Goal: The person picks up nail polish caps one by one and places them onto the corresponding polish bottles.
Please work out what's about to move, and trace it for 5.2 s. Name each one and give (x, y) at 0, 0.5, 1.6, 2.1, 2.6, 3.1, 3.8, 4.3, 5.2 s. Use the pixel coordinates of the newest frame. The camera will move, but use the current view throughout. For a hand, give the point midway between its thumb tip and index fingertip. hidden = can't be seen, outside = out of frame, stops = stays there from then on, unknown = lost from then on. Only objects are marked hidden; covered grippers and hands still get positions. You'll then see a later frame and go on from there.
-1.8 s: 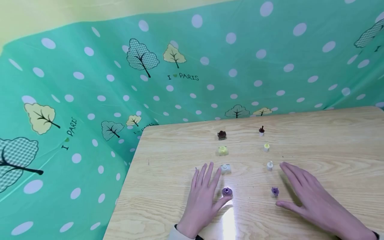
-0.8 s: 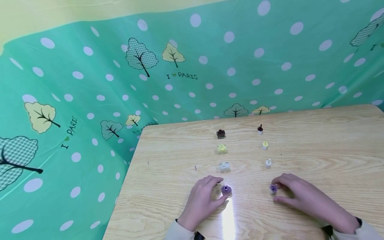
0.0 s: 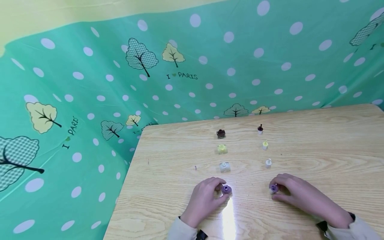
white cap with purple brush: (274, 189) (273, 190) (272, 186) (269, 181) (269, 179) (263, 178) (251, 181) (248, 181) (243, 185)
right hand: (270, 196) (270, 196) (269, 191) (270, 187) (272, 184) (269, 183) (256, 184) (253, 185) (246, 189)

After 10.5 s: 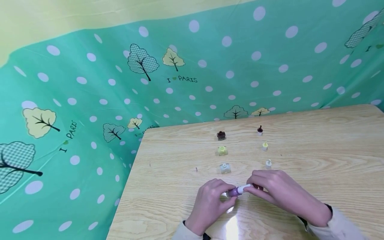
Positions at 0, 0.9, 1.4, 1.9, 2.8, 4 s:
right hand: (245, 192) (246, 194) (244, 192) (244, 192) (243, 189) (255, 189)

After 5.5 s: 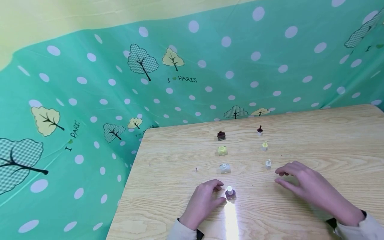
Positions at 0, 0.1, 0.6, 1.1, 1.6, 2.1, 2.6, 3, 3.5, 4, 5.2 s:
white cap with white brush: (268, 164) (268, 164) (268, 164) (268, 164) (268, 164) (268, 165) (268, 164) (268, 164) (268, 164) (262, 165) (250, 169)
left hand: (223, 194) (221, 193) (216, 183) (217, 175) (219, 172) (222, 170) (222, 171) (222, 170) (220, 170) (220, 170) (227, 172)
right hand: (276, 179) (277, 178) (276, 171) (272, 167) (267, 165) (263, 168) (265, 170) (264, 169) (265, 170) (260, 170) (246, 174)

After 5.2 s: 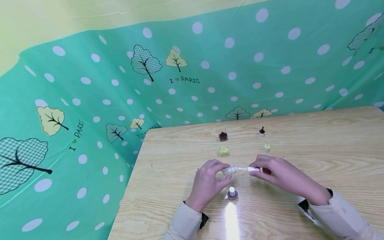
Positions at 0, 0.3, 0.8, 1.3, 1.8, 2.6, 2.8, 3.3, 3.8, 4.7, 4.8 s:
white cap with white brush: (253, 169) (252, 170) (251, 169) (248, 169) (246, 169) (243, 171) (244, 168) stops
right hand: (248, 175) (247, 175) (246, 174) (244, 173) (241, 173) (244, 173) (240, 172) (244, 172) (243, 170) stops

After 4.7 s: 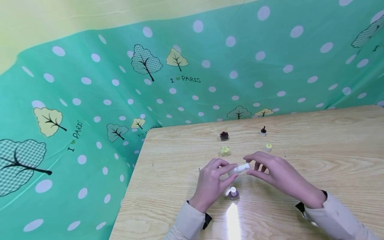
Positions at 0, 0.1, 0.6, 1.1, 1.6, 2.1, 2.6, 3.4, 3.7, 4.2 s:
white cap with white brush: (244, 167) (243, 167) (243, 168) (242, 166) (242, 166) (243, 165) (240, 162) (237, 164) stops
right hand: (244, 168) (244, 169) (244, 170) (242, 169) (241, 169) (242, 168) (249, 165) (264, 161) (268, 161) (271, 160)

